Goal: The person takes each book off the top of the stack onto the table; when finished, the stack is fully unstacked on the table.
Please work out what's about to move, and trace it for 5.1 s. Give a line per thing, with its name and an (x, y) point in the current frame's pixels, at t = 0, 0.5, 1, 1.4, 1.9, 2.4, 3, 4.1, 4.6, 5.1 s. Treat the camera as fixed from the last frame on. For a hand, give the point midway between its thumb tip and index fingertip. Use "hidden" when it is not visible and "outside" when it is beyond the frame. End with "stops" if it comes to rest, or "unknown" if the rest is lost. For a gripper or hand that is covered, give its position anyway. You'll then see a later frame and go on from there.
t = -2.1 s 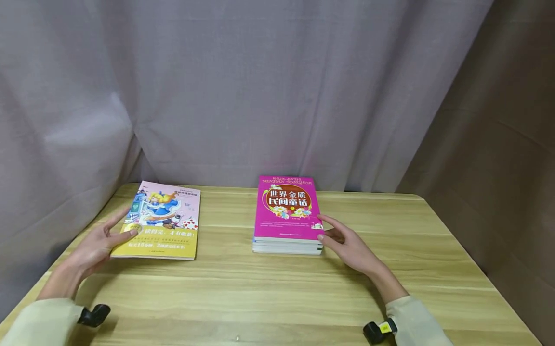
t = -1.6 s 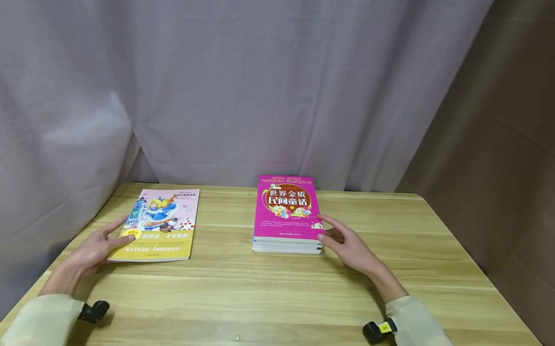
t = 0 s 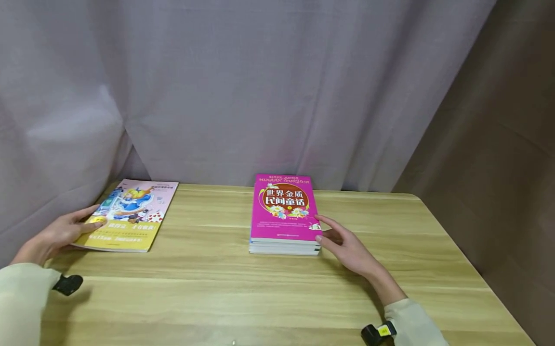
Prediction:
magenta folk tales book: (284, 207) (284, 207) (284, 207) (284, 207) (284, 207) (284, 207) (284, 207) (279, 208) (275, 211) (270, 216)

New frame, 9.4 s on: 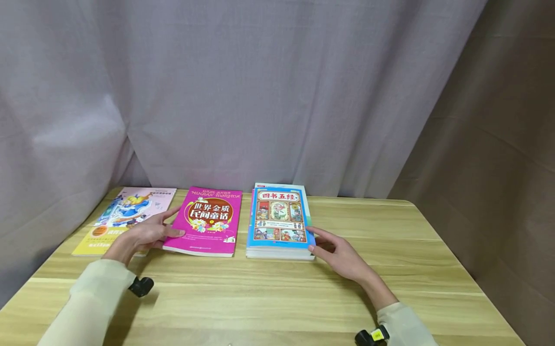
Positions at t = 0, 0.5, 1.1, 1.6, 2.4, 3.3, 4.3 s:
bright blue illustrated classics book: (280, 217) (280, 217) (281, 215) (281, 216) (285, 218) (289, 222) (293, 225)
left hand: (193, 217) (193, 218) (193, 222) (217, 212) (264, 224) stops

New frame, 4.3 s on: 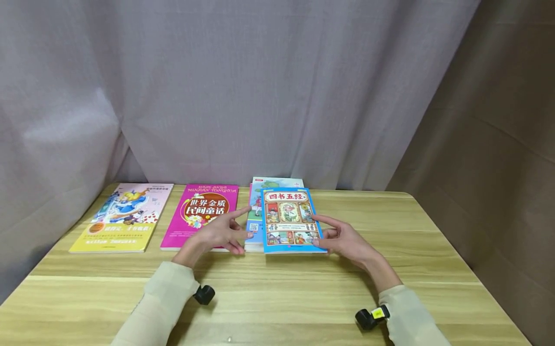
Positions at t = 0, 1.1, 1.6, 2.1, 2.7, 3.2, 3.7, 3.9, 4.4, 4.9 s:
bright blue illustrated classics book: (291, 219) (294, 223) (298, 222) (303, 219) (319, 209) (340, 209) (338, 218) (338, 218) (336, 215) (334, 211)
right hand: (321, 228) (324, 230) (331, 227) (335, 221) (352, 212) (373, 212) (369, 222) (368, 222) (367, 221) (370, 217)

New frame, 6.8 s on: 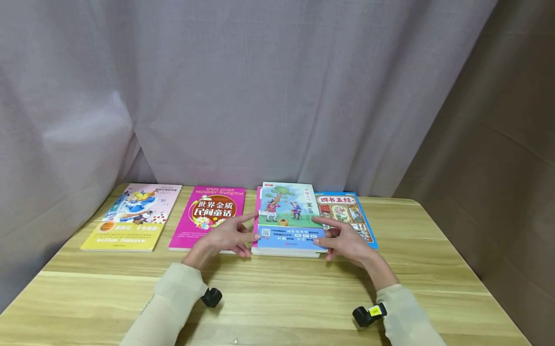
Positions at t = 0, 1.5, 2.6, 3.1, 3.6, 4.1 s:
pale green and blue fables book: (290, 215) (300, 220) (332, 211) (376, 204) (402, 214) (407, 223)
right hand: (322, 229) (333, 227) (368, 217) (415, 215) (441, 223) (444, 229)

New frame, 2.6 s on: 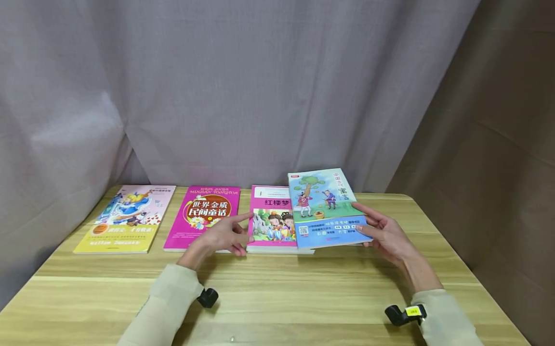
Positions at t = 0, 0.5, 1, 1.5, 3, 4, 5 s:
pale green and blue fables book: (326, 208) (369, 200) (395, 209) (399, 218) (397, 219) (393, 220) (397, 218)
right hand: (361, 213) (406, 210) (432, 217) (435, 223) (433, 226) (427, 217) (363, 216)

